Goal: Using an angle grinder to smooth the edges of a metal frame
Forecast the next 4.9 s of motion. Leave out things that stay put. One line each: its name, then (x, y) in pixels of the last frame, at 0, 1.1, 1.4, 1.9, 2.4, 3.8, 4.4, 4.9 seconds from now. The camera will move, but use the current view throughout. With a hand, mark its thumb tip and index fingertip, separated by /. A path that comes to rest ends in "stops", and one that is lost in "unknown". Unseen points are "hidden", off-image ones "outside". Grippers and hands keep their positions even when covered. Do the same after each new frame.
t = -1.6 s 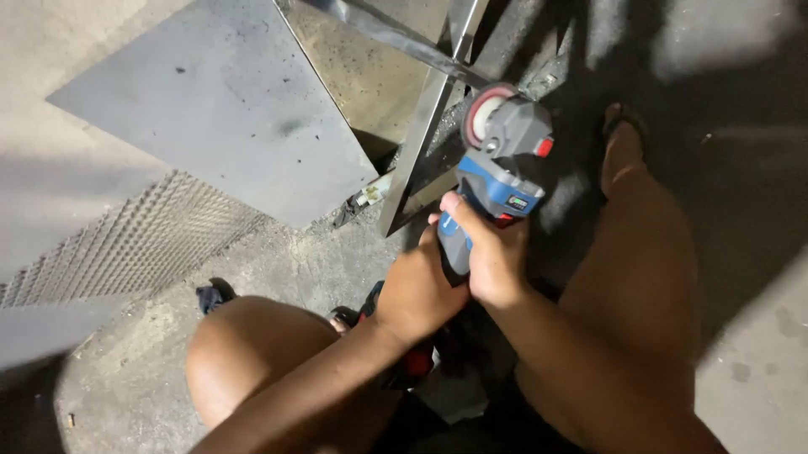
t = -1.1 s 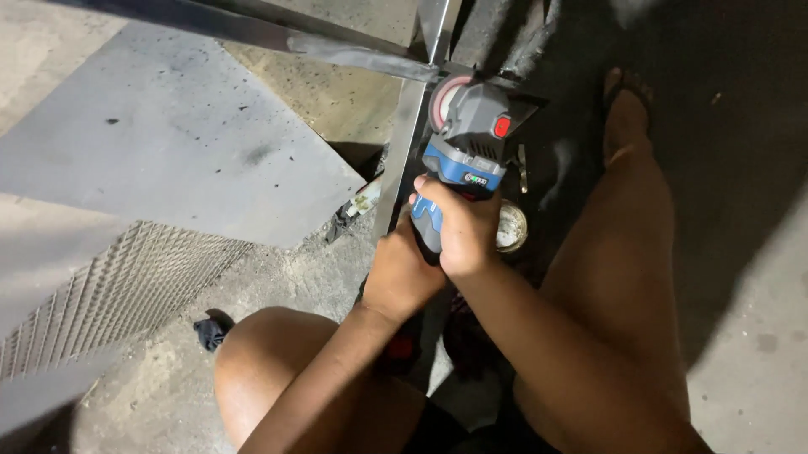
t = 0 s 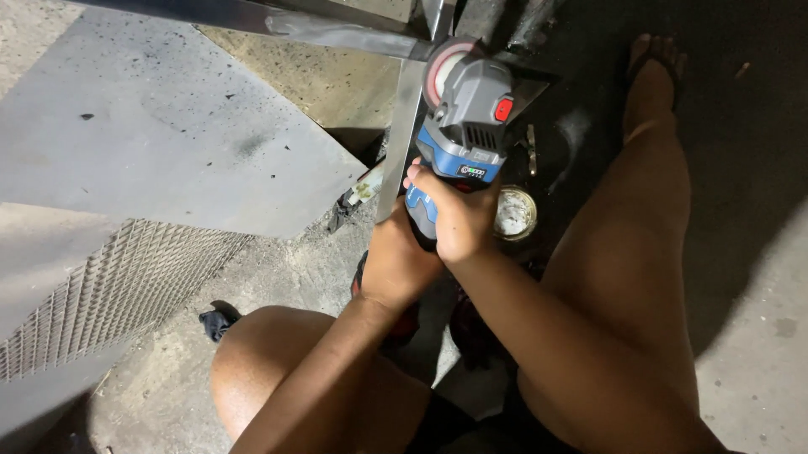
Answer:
left hand: (447, 240)/(415, 196) (442, 244)/(407, 200) (441, 237)/(409, 195) (441, 236)/(409, 192) (433, 238)/(401, 199) (432, 237)/(402, 203) (426, 238)/(398, 202) (428, 245)/(400, 208)
right hand: (407, 163)/(436, 149) (393, 168)/(419, 154) (399, 154)/(424, 144) (392, 153)/(421, 136) (392, 153)/(449, 124) (389, 154)/(450, 124) (389, 157)/(445, 128) (393, 164)/(447, 136)

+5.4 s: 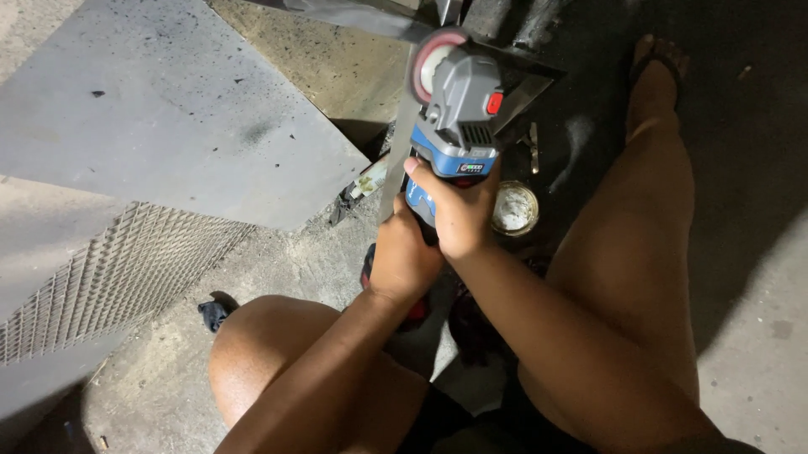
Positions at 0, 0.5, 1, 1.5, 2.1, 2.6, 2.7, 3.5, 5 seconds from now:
blue and gray cordless angle grinder: (451, 156) (433, 158) (441, 151) (451, 138) (457, 133) (440, 135) (436, 133) (401, 124) (389, 152)
left hand: (439, 235)/(410, 202) (438, 230)/(400, 196) (437, 232)/(404, 200) (445, 219)/(406, 182) (453, 218)/(407, 184) (455, 216)/(398, 183) (455, 218)/(396, 181) (438, 210)/(373, 172) (439, 216)/(389, 178)
right hand: (394, 159)/(455, 128) (399, 169)/(435, 124) (385, 152)/(446, 123) (393, 140)/(457, 105) (397, 140)/(460, 106) (381, 147)/(439, 102) (392, 148)/(433, 99) (329, 142)/(397, 74) (342, 163)/(390, 89)

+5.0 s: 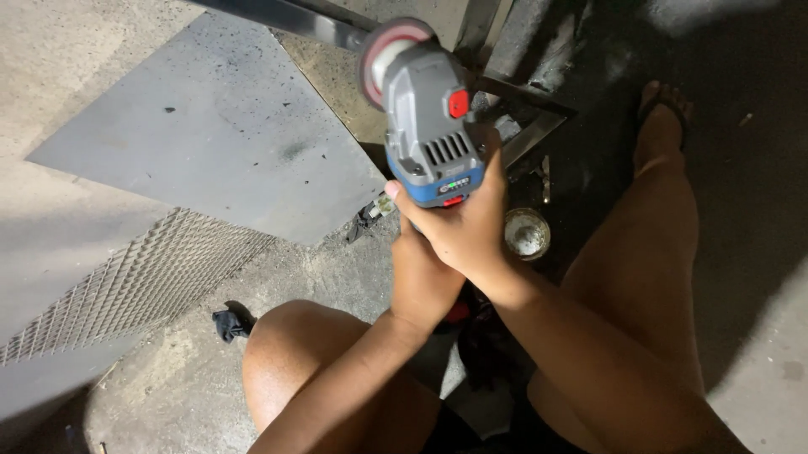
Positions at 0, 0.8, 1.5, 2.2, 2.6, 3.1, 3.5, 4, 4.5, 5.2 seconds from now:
blue and gray cordless angle grinder: (434, 180) (455, 186) (473, 185) (486, 177) (492, 171) (487, 169) (468, 160) (469, 157) (462, 172) (481, 176)
left hand: (473, 241)/(426, 203) (486, 242)/(430, 209) (460, 256)/(432, 224) (469, 252)/(440, 219) (478, 252)/(447, 216) (480, 245)/(444, 213) (479, 229)/(425, 186) (480, 226)/(424, 188) (479, 235)/(422, 201) (473, 251)/(442, 218)
right hand: (396, 189)/(448, 128) (408, 195)/(466, 150) (429, 190)/(471, 165) (435, 169)/(486, 149) (443, 175)/(492, 149) (432, 181)/(491, 147) (408, 170)/(476, 127) (408, 166)/(472, 126) (423, 187)/(466, 136) (447, 188)/(472, 157)

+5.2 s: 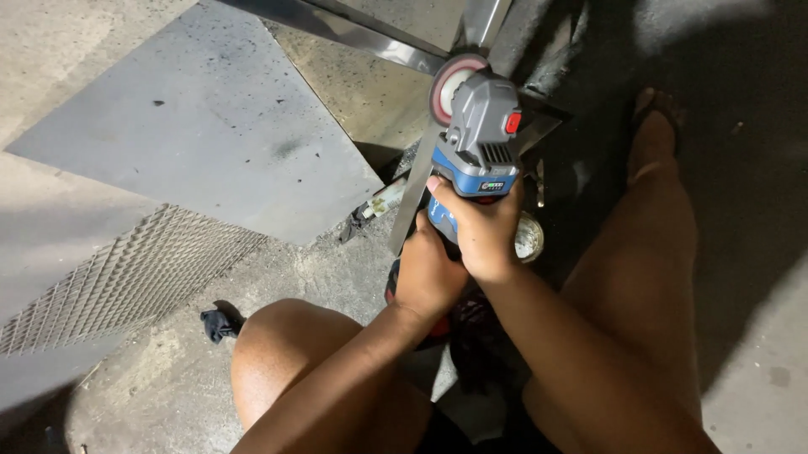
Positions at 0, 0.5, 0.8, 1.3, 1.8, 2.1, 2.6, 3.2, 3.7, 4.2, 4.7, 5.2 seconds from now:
blue and gray cordless angle grinder: (471, 175) (481, 174) (479, 172) (487, 167) (495, 157) (488, 161) (486, 166) (482, 166) (467, 170) (465, 171) (476, 169) (466, 170)
left hand: (462, 251)/(431, 217) (457, 250)/(433, 217) (460, 249)/(434, 214) (460, 247)/(430, 213) (474, 251)/(447, 203) (472, 258)/(443, 203) (470, 254)/(438, 210) (462, 252)/(437, 212) (460, 250)/(431, 211) (464, 247)/(430, 208) (461, 250)/(433, 215) (460, 250)/(431, 216)
right hand: (437, 186)/(463, 155) (448, 170)/(488, 156) (434, 170)/(483, 149) (445, 156)/(478, 149) (458, 156)/(469, 158) (448, 163)/(461, 160) (447, 171)/(463, 164) (441, 171)/(459, 164) (424, 175)/(447, 159) (418, 173)/(443, 159) (433, 169)/(451, 166) (416, 175)/(441, 160)

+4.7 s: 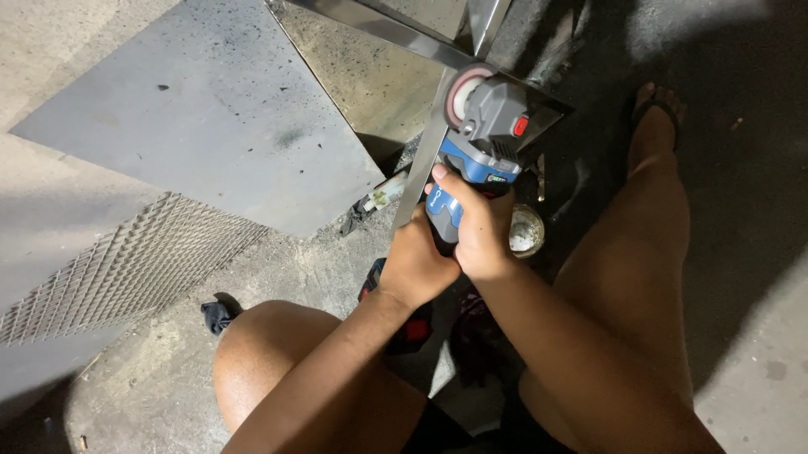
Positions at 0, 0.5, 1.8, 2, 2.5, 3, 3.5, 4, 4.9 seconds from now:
blue and gray cordless angle grinder: (477, 164) (467, 165) (474, 158) (477, 156) (486, 156) (471, 152) (450, 155) (452, 152) (412, 148)
left hand: (460, 245)/(433, 211) (460, 246)/(431, 212) (464, 239)/(431, 201) (464, 238)/(432, 200) (464, 241)/(433, 205) (474, 232)/(438, 195) (471, 219)/(425, 182) (468, 227)/(421, 183) (459, 220)/(417, 181)
right hand: (433, 162)/(452, 161) (417, 169)/(442, 153) (424, 160)/(450, 146) (422, 163)/(453, 144) (446, 154)/(463, 151) (421, 160)/(451, 140) (394, 176)/(431, 131) (392, 171)/(430, 131) (361, 169)/(397, 109)

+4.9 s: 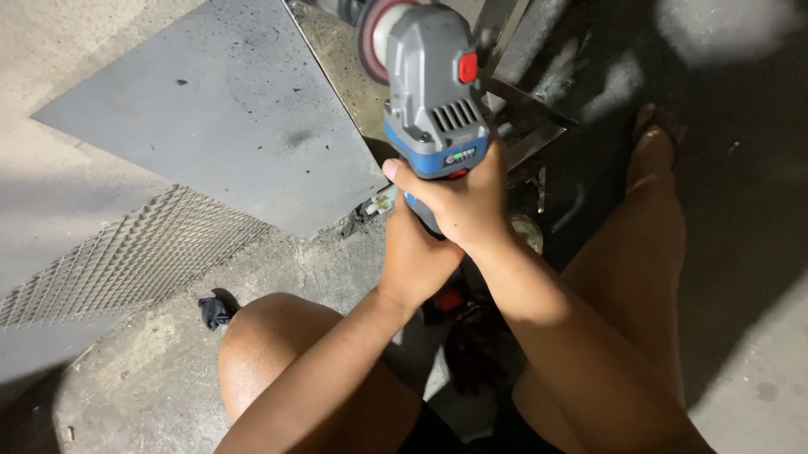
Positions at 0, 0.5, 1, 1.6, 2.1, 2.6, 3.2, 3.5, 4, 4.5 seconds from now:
blue and gray cordless angle grinder: (434, 150) (454, 153) (430, 154) (446, 149) (466, 160) (436, 154) (426, 161) (426, 164) (423, 165) (421, 158)
left hand: (475, 222)/(434, 183) (475, 233)/(436, 192) (475, 228)/(431, 188) (480, 226)/(428, 182) (487, 231)/(430, 186) (474, 238)/(418, 190) (466, 243)/(407, 194) (461, 247)/(403, 198) (465, 244)/(408, 192) (466, 237)/(405, 186)
right hand: (386, 168)/(423, 113) (407, 171)/(435, 136) (386, 176)/(412, 131) (411, 167)/(446, 111) (427, 173)/(462, 135) (372, 160)/(444, 117) (362, 168)/(435, 129) (360, 169)/(434, 127) (361, 173)/(434, 119) (362, 168)/(433, 114)

